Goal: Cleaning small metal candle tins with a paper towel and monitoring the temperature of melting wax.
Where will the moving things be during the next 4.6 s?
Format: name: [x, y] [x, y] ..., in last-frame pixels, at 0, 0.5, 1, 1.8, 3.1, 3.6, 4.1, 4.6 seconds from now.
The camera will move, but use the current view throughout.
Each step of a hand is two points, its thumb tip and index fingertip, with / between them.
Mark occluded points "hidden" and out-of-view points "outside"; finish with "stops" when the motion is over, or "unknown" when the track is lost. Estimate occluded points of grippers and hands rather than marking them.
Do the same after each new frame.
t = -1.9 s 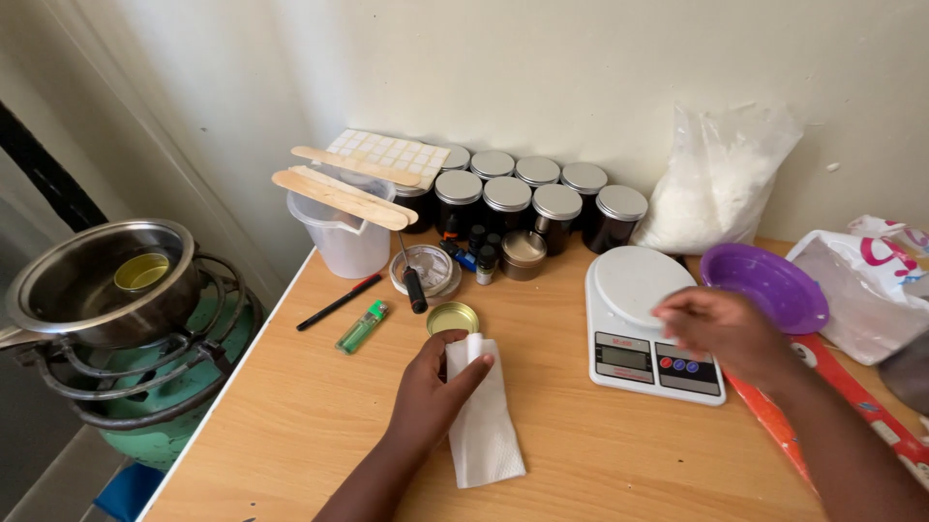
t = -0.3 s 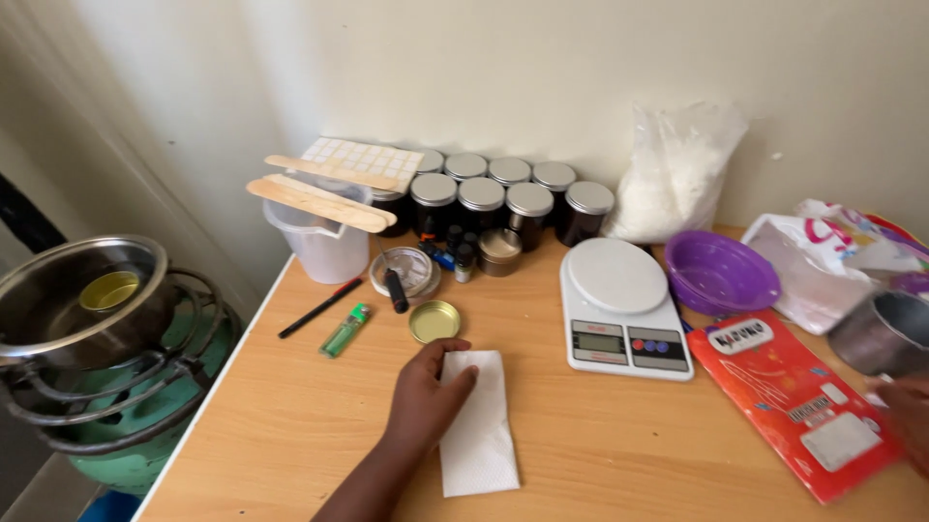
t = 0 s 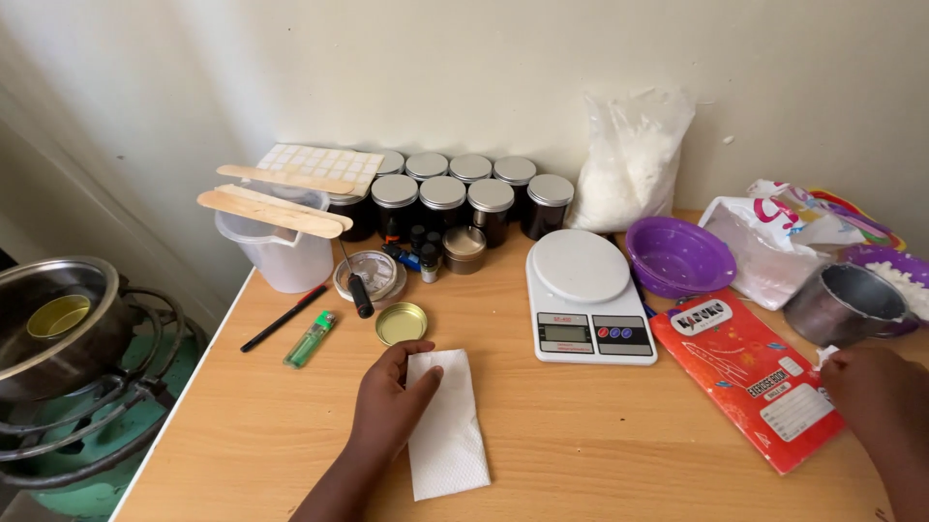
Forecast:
folded white paper towel: [447, 425] [451, 422] [465, 419] [424, 342] [404, 338] stops
small gold candle tin: [58, 316] [58, 316] [58, 316] [58, 316] [58, 316] [58, 316] [10, 339] outside
black digital probe thermometer: [357, 289] [357, 289] [357, 289] [357, 289] [112, 284] [35, 306] [33, 306] [40, 318]
left hand: [437, 371]/[435, 350] [441, 373]/[438, 349] [446, 365]/[450, 344] outside outside outside stops
right hand: [838, 365]/[833, 391] [833, 363]/[828, 374] [554, 379]/[543, 352] [419, 304]/[424, 293] [117, 277]/[119, 277] [11, 310]/[33, 314] [43, 299]/[45, 303] [53, 316]/[43, 315]

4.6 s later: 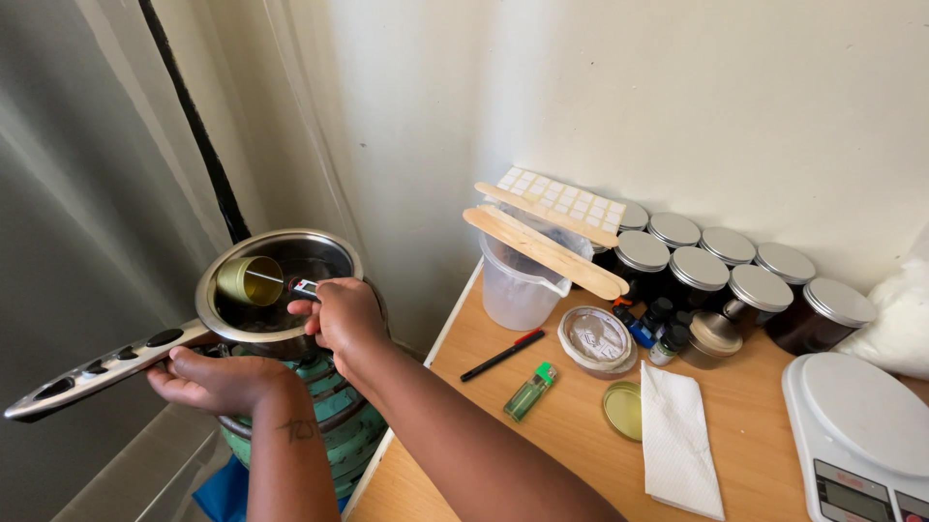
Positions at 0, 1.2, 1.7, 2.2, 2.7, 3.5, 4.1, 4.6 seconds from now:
small gold candle tin: [251, 281] [235, 275] [230, 272] [225, 258] [218, 199] [210, 182] [505, 202] [725, 400]
black digital probe thermometer: [308, 289] [312, 296] [314, 296] [316, 291] [323, 261] [333, 261] [700, 344] outside
left hand: [174, 356]/[147, 363] [170, 357]/[142, 358] [168, 358]/[142, 363] [166, 358]/[142, 364] [165, 360]/[140, 366] [161, 364]/[137, 368] [150, 365]/[112, 385] [618, 418]/[590, 434]
right hand: [323, 292]/[310, 286] [333, 301]/[318, 295] [334, 301]/[319, 294] [337, 297]/[323, 291] [344, 272]/[332, 268] [359, 273]/[339, 260] [722, 363]/[682, 345] outside

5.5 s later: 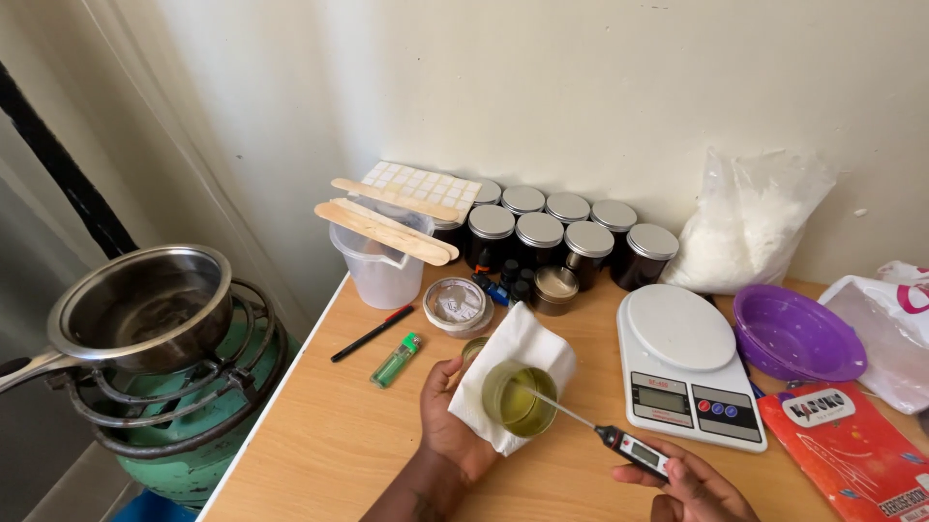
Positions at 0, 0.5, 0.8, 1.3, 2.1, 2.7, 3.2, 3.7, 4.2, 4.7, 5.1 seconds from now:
folded white paper towel: [520, 355] [526, 369] [506, 383] [540, 383] [555, 388] [553, 411] [576, 419] [572, 388] [589, 382] [575, 389] [559, 398]
small gold candle tin: [520, 399] [486, 381] [476, 385] [503, 390] [524, 393] [518, 403] [581, 388] [548, 388] [573, 397] [576, 396] [583, 402]
black digital probe thermometer: [637, 452] [663, 420] [601, 419] [600, 343] stops
left hand: [460, 358]/[485, 361] [439, 340]/[491, 345] [451, 338]/[488, 328] [474, 356]/[507, 356] [472, 354]/[497, 357] [483, 370]/[519, 375] [552, 384]/[551, 371] [540, 390]/[549, 394] [560, 403]/[565, 408] [580, 421]/[569, 395] [562, 396]/[560, 411]
right hand: [677, 463]/[636, 439] [686, 447]/[681, 415] [594, 447]/[607, 413] [567, 390]/[548, 379] [593, 378]/[580, 366] [554, 422]/[548, 379] [622, 373]/[579, 362] [597, 416]/[566, 376] [613, 371]/[577, 359] [602, 369]/[574, 361] [578, 433]/[550, 376]

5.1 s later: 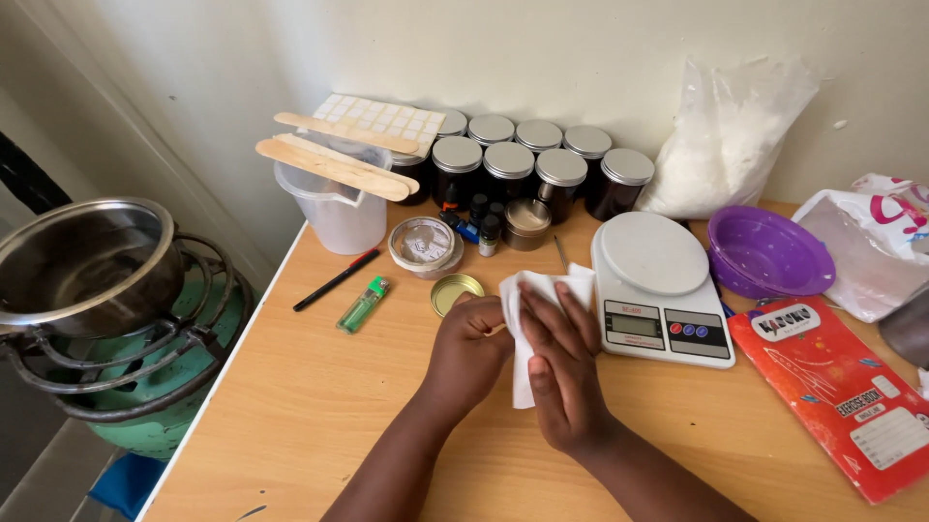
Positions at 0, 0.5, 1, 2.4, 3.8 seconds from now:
folded white paper towel: [530, 322] [563, 375] [558, 351] [529, 337] [557, 327]
small gold candle tin: [558, 328] [567, 334] [553, 299] [554, 293] [533, 313]
left hand: [536, 322]/[534, 338] [559, 350]/[553, 351] [533, 326]/[535, 302] [518, 318]/[503, 339] [547, 342]/[503, 314]
right hand: [549, 355]/[520, 300] [587, 297]/[549, 285] [595, 286]/[541, 283] [575, 307]/[549, 279] [605, 312]/[544, 282]

